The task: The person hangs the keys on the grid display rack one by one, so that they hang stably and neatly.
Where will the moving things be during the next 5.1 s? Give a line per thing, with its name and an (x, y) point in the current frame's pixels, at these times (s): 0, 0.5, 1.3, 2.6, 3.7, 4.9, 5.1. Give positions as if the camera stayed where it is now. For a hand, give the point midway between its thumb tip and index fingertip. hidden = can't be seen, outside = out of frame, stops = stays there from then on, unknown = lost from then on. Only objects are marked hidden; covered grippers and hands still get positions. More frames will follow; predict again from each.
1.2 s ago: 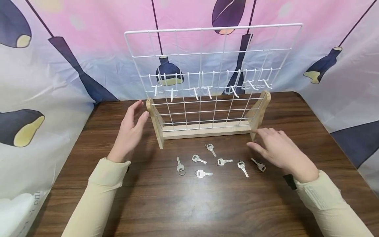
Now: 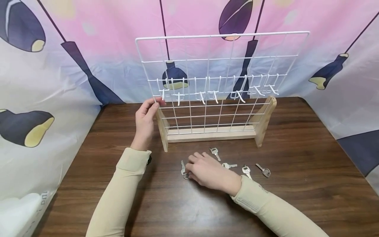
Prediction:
silver key with ring: (184, 170) (184, 171) (183, 176) (177, 148) (170, 132) (163, 111) (163, 110)
right hand: (185, 176) (185, 181) (182, 177) (176, 148) (165, 125) (163, 109) (163, 108)

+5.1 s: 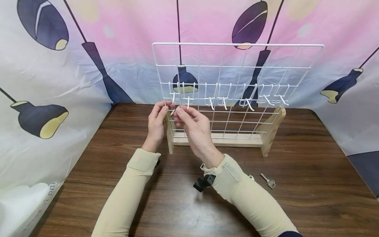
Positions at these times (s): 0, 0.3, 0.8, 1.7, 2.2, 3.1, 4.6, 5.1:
right hand: (173, 110) (173, 109) (173, 108) (184, 131) (200, 160) (198, 169) stops

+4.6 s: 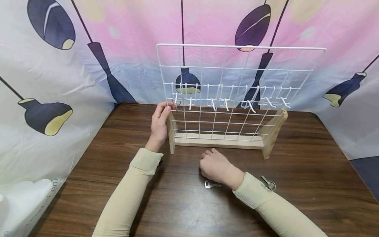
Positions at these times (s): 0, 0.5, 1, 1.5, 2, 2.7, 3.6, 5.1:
silver key with ring: hidden hidden (201, 168) (199, 167) (193, 166) (190, 142) (192, 122) (188, 116)
right hand: (201, 169) (200, 167) (199, 166) (197, 165) (190, 162) (187, 138) (187, 118) (190, 114)

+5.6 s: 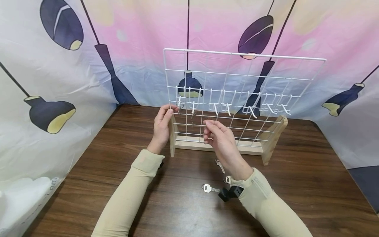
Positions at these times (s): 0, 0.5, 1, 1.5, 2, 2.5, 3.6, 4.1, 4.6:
right hand: (200, 125) (194, 153) (201, 182) (203, 184) (201, 186) (202, 187) (203, 187) (201, 185) (199, 180)

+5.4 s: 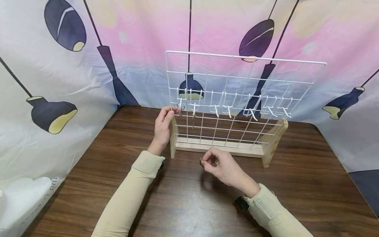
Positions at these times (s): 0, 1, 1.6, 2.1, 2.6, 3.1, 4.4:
silver key with ring: (201, 163) (203, 162) (208, 154) (210, 140) (213, 131) (211, 130) (211, 125)
right hand: (198, 164) (199, 161) (205, 149) (211, 135) (216, 127) (216, 124) (215, 121)

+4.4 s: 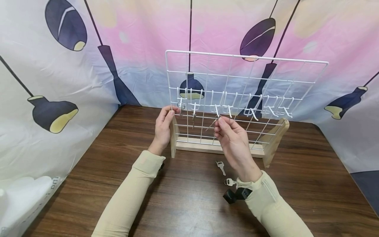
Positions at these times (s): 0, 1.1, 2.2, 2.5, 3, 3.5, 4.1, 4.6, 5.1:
silver key with ring: (221, 167) (221, 167) (222, 169) (222, 170) (223, 170) (222, 170) (219, 167) (216, 153) (220, 144)
right hand: (215, 120) (217, 131) (212, 165) (212, 165) (212, 165) (214, 164) (214, 160) (214, 147) (218, 138)

